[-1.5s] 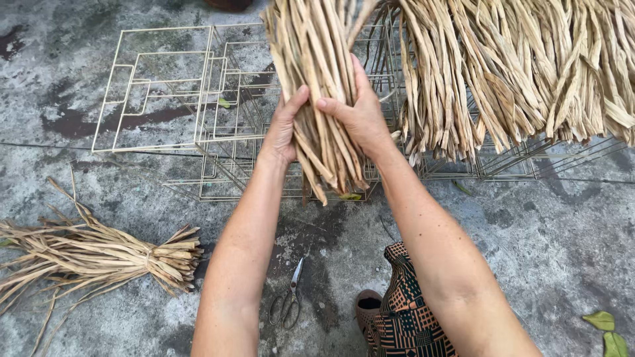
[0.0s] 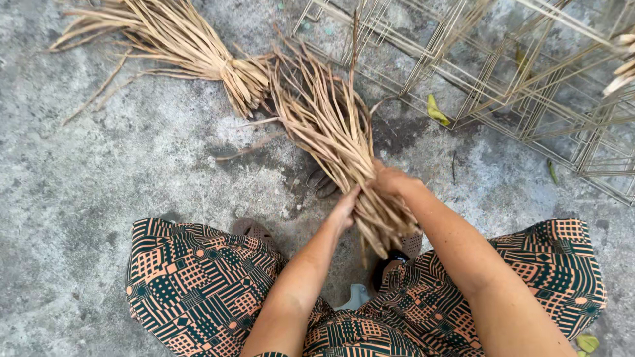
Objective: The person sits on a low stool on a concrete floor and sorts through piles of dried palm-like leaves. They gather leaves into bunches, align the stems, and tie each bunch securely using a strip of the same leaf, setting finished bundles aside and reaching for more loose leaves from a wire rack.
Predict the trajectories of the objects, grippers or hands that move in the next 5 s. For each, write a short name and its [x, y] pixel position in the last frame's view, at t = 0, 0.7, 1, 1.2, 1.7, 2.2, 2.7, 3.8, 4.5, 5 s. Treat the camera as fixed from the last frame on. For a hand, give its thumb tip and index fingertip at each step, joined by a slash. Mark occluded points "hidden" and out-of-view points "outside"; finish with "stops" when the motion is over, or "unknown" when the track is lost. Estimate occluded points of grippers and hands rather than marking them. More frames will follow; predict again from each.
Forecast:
large bunch of dried leaves: [332, 139] [349, 136] [355, 134] [359, 132] [356, 112] [358, 127] stops
small bunch of dried leaves: hidden hidden [320, 164] [308, 158] [309, 158] [262, 82] [191, 81] [214, 71] [197, 86] [186, 127]
left hand: [362, 175]/[370, 181] [355, 193]/[353, 192] [343, 193]/[336, 195] [334, 184]/[329, 186] [318, 151]/[321, 154] [293, 116]/[276, 92] [248, 96]/[218, 70] [276, 94]/[258, 79] [201, 52]/[204, 66] [134, 52]/[136, 60]
right hand: [365, 182]/[373, 152] [361, 169]/[361, 168] [349, 199]/[338, 188] [340, 198]/[328, 189] [363, 146]/[363, 144] [336, 96]/[317, 104] [333, 98]/[301, 102] [329, 119]/[320, 77] [280, 205]/[279, 204] [297, 227]/[293, 224]

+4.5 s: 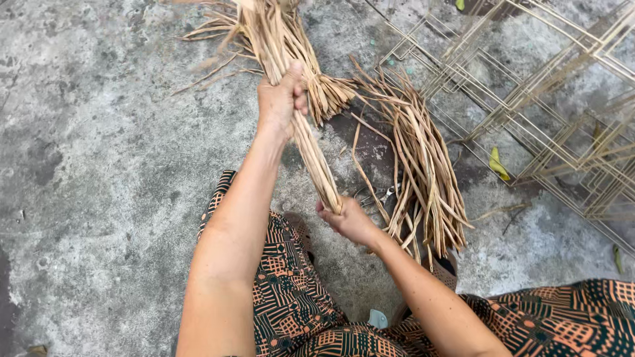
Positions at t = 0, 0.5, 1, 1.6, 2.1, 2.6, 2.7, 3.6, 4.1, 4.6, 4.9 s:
small bunch of dried leaves: [285, 89] [261, 122] [260, 141] [328, 96] [284, 115] [282, 120] [284, 122] [357, 122] [290, 161] [318, 192] [313, 181]
left hand: [300, 62]/[296, 75] [246, 52]/[244, 59] [199, 48]/[210, 56] [357, 139]/[354, 142] [280, 58]/[284, 76] [249, 49]/[263, 69] [253, 49]/[263, 63] [331, 121]/[294, 101] [351, 187]/[356, 169] [370, 199]/[366, 172] [378, 193]/[364, 156]
right hand: [320, 214]/[318, 213] [327, 241]/[324, 238] [346, 241]/[344, 239] [332, 195]/[332, 195] [320, 227]/[316, 225] [336, 229]/[335, 225] [338, 230]/[337, 226] [345, 187]/[342, 186] [388, 168]/[381, 161] [420, 150]/[401, 117] [376, 162]/[399, 114]

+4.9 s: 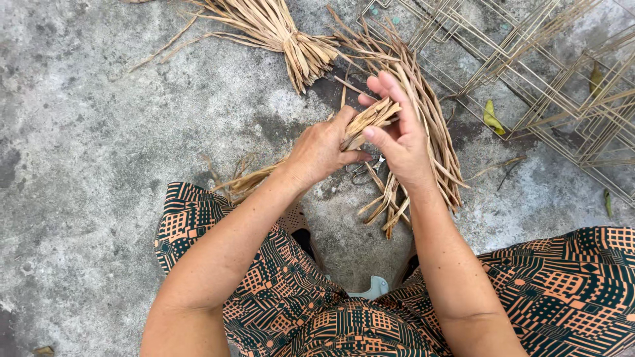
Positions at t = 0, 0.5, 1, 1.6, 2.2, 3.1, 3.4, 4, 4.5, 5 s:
small bunch of dried leaves: [303, 159] [315, 168] [334, 181] [156, 109] [260, 171] [285, 181] stops
small bunch of dried leaves: hidden hidden hidden hidden hidden [427, 89] [455, 75] [370, 41] [349, 27] [335, 19]
left hand: [371, 161]/[353, 123] [377, 164]/[369, 131] [375, 160]/[374, 144] [230, 114]/[236, 111] [310, 201]/[310, 197] [338, 139]/[335, 112] [381, 130]/[375, 108] [395, 39]/[391, 40] [379, 46]/[379, 26] [361, 34]/[352, 24]
right hand: [368, 130]/[389, 74] [390, 119]/[390, 75] [360, 122]/[378, 90] [481, 91]/[471, 87] [423, 167]/[460, 154] [435, 148]/[444, 141] [434, 121]/[430, 113] [362, 162]/[357, 136] [368, 147]/[367, 118] [380, 122]/[384, 129]

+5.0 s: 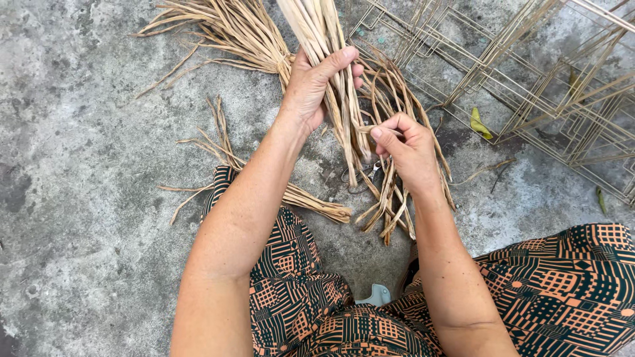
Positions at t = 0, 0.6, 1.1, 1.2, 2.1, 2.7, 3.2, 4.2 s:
small bunch of dried leaves: [322, 40] [349, 50] [328, 41] [324, 38] [346, 48] [343, 41] [302, 38] [288, 34]
left hand: [348, 51]/[339, 44] [375, 70]/[370, 49] [356, 56]/[358, 42] [352, 54]/[354, 40] [379, 76]/[364, 50] [371, 60]/[364, 33] [328, 33]/outside [334, 53]/[318, 3]
right hand: [371, 131]/[375, 138] [340, 153]/[346, 141] [370, 142]/[367, 131] [367, 141]/[366, 142] [369, 132]/[376, 120] [353, 142]/[370, 132] [390, 122]/[379, 125] [410, 122]/[377, 117]

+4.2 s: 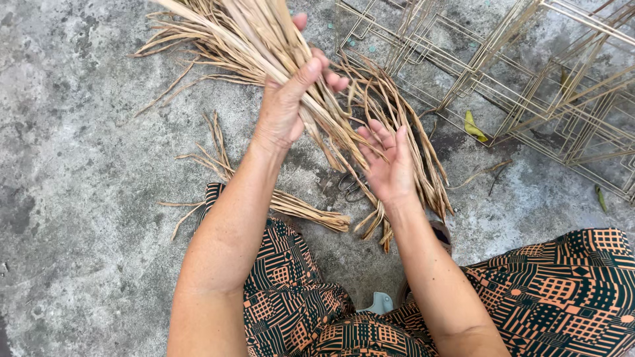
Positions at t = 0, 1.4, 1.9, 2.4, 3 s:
small bunch of dried leaves: [278, 50] [327, 70] [344, 71] [342, 69] [303, 61]
left hand: [323, 67]/[306, 18] [354, 86]/[343, 57] [370, 93]/[365, 73] [368, 91]/[369, 79] [335, 66]/[329, 65]
right hand: [404, 128]/[372, 124] [368, 144]/[363, 125] [374, 154]/[346, 155] [360, 153]/[349, 145] [354, 153]/[356, 154]

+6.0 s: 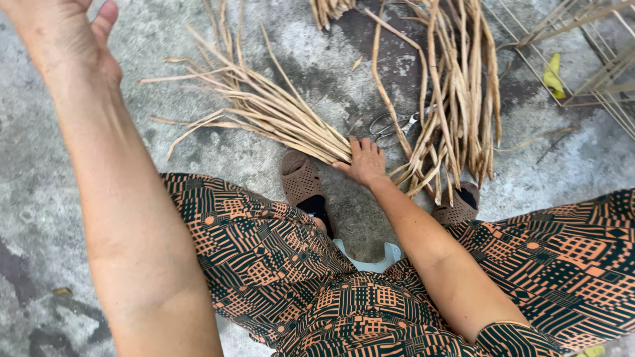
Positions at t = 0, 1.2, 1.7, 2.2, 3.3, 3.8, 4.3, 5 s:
small bunch of dried leaves: [278, 109] [308, 125] stops
small bunch of dried leaves: hidden [434, 54] [488, 29] [588, 26] outside outside outside outside
left hand: outside outside outside [393, 73]/[396, 49] outside outside outside [317, 28]/outside
right hand: [333, 166]/[352, 136] [429, 122]/[448, 118] [471, 103]/[486, 96] [544, 90]/[568, 74] [376, 73]/[417, 18] [338, 9]/outside [341, 19]/outside [413, 57]/[368, 34]

